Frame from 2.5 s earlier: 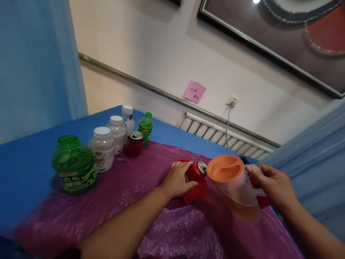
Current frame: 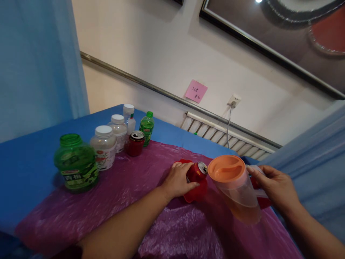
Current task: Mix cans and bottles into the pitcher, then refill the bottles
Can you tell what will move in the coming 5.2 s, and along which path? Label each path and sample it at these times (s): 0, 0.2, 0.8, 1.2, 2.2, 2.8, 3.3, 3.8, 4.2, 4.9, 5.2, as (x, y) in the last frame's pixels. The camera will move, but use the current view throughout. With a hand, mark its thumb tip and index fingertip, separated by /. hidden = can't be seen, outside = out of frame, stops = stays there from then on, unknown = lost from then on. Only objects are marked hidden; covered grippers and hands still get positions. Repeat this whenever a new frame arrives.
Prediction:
clear pitcher with orange lid: (236, 189) (235, 189) (235, 188) (235, 188) (234, 188) (231, 184) (228, 164) (231, 165) stops
left hand: (198, 186)/(197, 167) (197, 186)/(196, 167) (197, 186)/(196, 167) (197, 187)/(196, 168) (197, 186)/(197, 168) (197, 185)/(196, 166) (195, 180)/(193, 162) (195, 180)/(193, 161) (197, 179)/(195, 160) (195, 179)/(194, 162) (196, 181)/(193, 163)
right hand: (247, 168)/(254, 180) (248, 168)/(253, 179) (248, 168)/(253, 179) (247, 168)/(253, 180) (246, 168)/(254, 181) (249, 165)/(253, 176) (250, 160)/(250, 171) (253, 168)/(247, 173) (239, 188)/(245, 183) (215, 193)/(213, 192) (215, 194)/(213, 193)

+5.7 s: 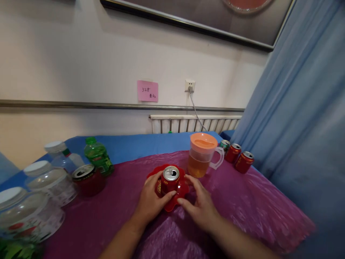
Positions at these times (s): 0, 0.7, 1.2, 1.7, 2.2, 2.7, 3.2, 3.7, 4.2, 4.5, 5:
red cola can: (170, 181) (193, 181) (259, 175) (256, 172) (256, 173) (260, 177) stops
red can with black rim band: (89, 181) (89, 181) (89, 181) (89, 181) (89, 181) (89, 181) (89, 181) (89, 181) (94, 179) (95, 178) (130, 181)
left hand: (173, 190)/(165, 172) (177, 198)/(170, 172) (170, 184)/(166, 170) (169, 182)/(166, 170) (168, 183)/(167, 173) (167, 185)/(168, 175) (158, 186)/(159, 176) (127, 178)/(123, 167) (102, 176)/(90, 167) (101, 177)/(96, 169) (133, 178)/(120, 167)
right hand: (181, 199)/(185, 176) (186, 191)/(194, 172) (255, 175)/(261, 170) (252, 169)/(259, 166) (251, 171)/(260, 168) (260, 179)/(264, 173) outside outside outside outside outside

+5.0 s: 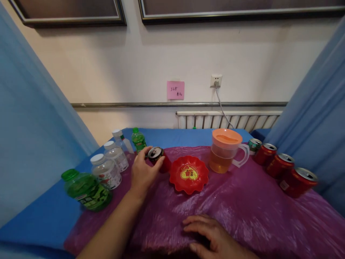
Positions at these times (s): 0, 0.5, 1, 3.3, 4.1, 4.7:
red can with black rim band: (160, 160) (200, 177) (200, 177) (180, 160) stops
left hand: (162, 157)/(153, 148) (208, 185)/(197, 159) (201, 190)/(200, 162) (185, 163)/(176, 151) (183, 162)/(175, 150) (182, 162)/(174, 150)
right hand: (195, 246)/(184, 232) (195, 188)/(205, 169) (207, 193)/(199, 171) (258, 203)/(259, 203) (253, 195)/(253, 195) (259, 178)/(259, 173)

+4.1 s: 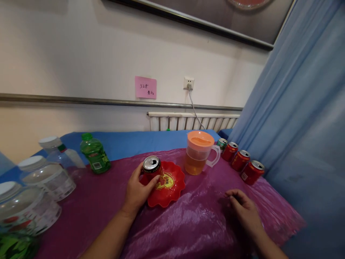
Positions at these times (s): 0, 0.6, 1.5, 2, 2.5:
right hand: (227, 196)/(227, 195) (230, 178)/(230, 174) (214, 149)/(211, 155) (213, 146)/(212, 157) (214, 146)/(212, 157)

